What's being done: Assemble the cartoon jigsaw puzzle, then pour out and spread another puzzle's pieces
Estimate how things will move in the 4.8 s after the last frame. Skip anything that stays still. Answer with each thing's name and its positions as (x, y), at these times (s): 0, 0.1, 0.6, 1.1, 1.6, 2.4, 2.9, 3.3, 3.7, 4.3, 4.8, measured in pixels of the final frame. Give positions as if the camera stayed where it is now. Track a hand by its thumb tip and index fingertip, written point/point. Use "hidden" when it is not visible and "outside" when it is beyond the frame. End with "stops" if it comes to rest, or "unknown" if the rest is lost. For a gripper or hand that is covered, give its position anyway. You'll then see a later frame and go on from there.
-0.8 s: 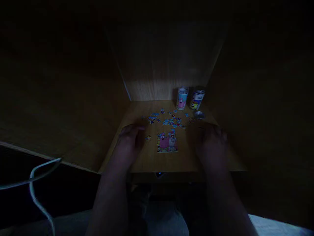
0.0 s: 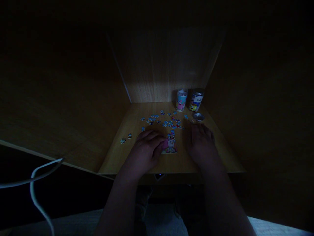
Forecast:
left hand: (163, 144)/(169, 142) (156, 140)/(163, 136) (151, 137)/(158, 135) (156, 144)/(165, 146) (157, 146)/(168, 147) (155, 139)/(162, 137) (154, 138)/(161, 137) (154, 138)/(161, 138) (154, 138)/(161, 138) (131, 129)/(133, 126) (152, 138)/(155, 137)
right hand: (191, 134)/(190, 123) (194, 134)/(190, 124) (195, 134)/(191, 131) (199, 135)/(195, 128) (188, 132)/(191, 120) (202, 135)/(198, 134) (207, 137)/(201, 133) (200, 137)/(199, 138) (200, 137)/(202, 138) (199, 138)/(201, 140) (196, 132)/(198, 133)

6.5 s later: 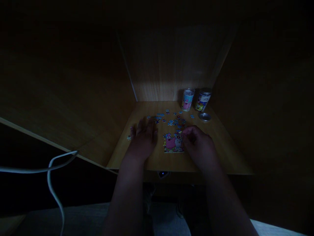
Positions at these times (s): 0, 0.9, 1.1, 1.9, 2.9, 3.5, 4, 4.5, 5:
yellow and white jigsaw piece: (180, 132) (180, 133) (180, 133) (179, 133) (175, 137) (175, 136) (173, 139) (164, 139) (161, 141)
left hand: (156, 132)/(155, 120) (155, 138)/(160, 138) (155, 138)/(161, 137) (157, 143)/(159, 142) (161, 142)/(164, 141) (169, 143)/(169, 133) (175, 146)/(175, 138) (163, 144)/(167, 138) (159, 144)/(160, 140)
right hand: (184, 135)/(183, 135) (184, 136)/(183, 135) (184, 136)/(183, 135) (182, 136)/(181, 136) (178, 140)/(176, 140) (179, 137)/(178, 137) (176, 140)/(178, 139) (183, 134)/(182, 134) (179, 138)/(178, 139)

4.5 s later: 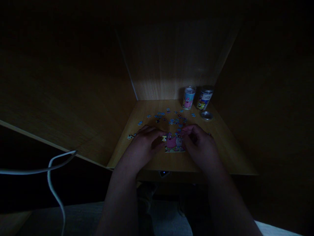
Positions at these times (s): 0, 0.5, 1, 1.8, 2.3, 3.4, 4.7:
yellow patterned jigsaw piece: hidden hidden hidden hidden hidden (173, 140) (164, 143)
left hand: (164, 143)/(168, 137) (159, 143)/(161, 139) (158, 144)/(162, 143) (159, 143)/(164, 144) (138, 137)/(141, 139) (167, 150)/(169, 138) (163, 149)/(165, 145)
right hand: (184, 133)/(182, 133) (180, 137)/(179, 138) (170, 145)/(166, 140) (170, 145)/(164, 141) (196, 136)/(198, 135) (174, 139)/(180, 139) (174, 136)/(175, 139)

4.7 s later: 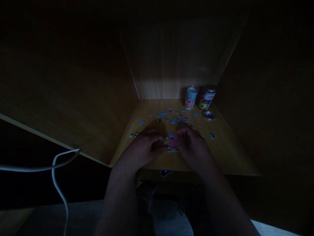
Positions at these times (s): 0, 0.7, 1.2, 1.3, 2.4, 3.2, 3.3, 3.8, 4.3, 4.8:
yellow and dark jigsaw piece: (137, 134) (137, 134) (137, 134) (137, 134) hidden (155, 142) (158, 145) (163, 143) stops
left hand: (165, 149)/(167, 144) (165, 148)/(169, 145) (165, 147)/(169, 148) (166, 148)/(169, 148) (148, 135)/(155, 131) (152, 143)/(153, 143) (155, 146)/(156, 145) (157, 145)/(160, 145) (159, 144)/(162, 144) (160, 145)/(164, 147)
right hand: (176, 136)/(177, 138) (173, 140)/(172, 142) (172, 142)/(171, 146) (172, 142)/(170, 146) (172, 141)/(171, 146) stops

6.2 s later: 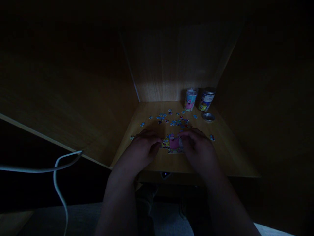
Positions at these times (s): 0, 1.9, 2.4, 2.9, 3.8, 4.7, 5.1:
blue and yellow jigsaw piece: (132, 138) hidden hidden (137, 137) (150, 132) hidden hidden
left hand: (159, 144)/(164, 146) (167, 188)/(177, 168) (146, 132)/(150, 129) (127, 139)/(134, 135) (146, 135)/(151, 135) (152, 130)/(154, 128) (159, 132)/(156, 123)
right hand: (185, 138)/(179, 138) (211, 136)/(207, 127) (202, 133)/(201, 132) (201, 133)/(198, 132) (182, 116)/(183, 117) (173, 114)/(171, 112) (162, 122)/(163, 118)

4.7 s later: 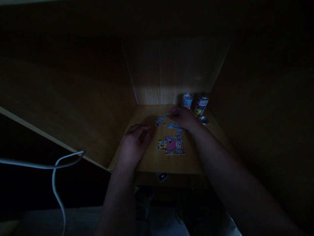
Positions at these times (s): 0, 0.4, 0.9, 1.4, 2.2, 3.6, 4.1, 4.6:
blue and yellow jigsaw piece: hidden hidden (156, 129) (156, 129) (156, 131) (155, 141) stops
left hand: (150, 132)/(152, 130) (157, 134)/(154, 125) (158, 133)/(157, 126) (156, 133)/(156, 128) (159, 135)/(155, 133) (154, 144)/(159, 142) stops
right hand: (171, 117)/(169, 115) (160, 124)/(161, 121) (157, 129)/(161, 123) (158, 130)/(162, 124) (157, 132)/(158, 125) (161, 136)/(160, 133) stops

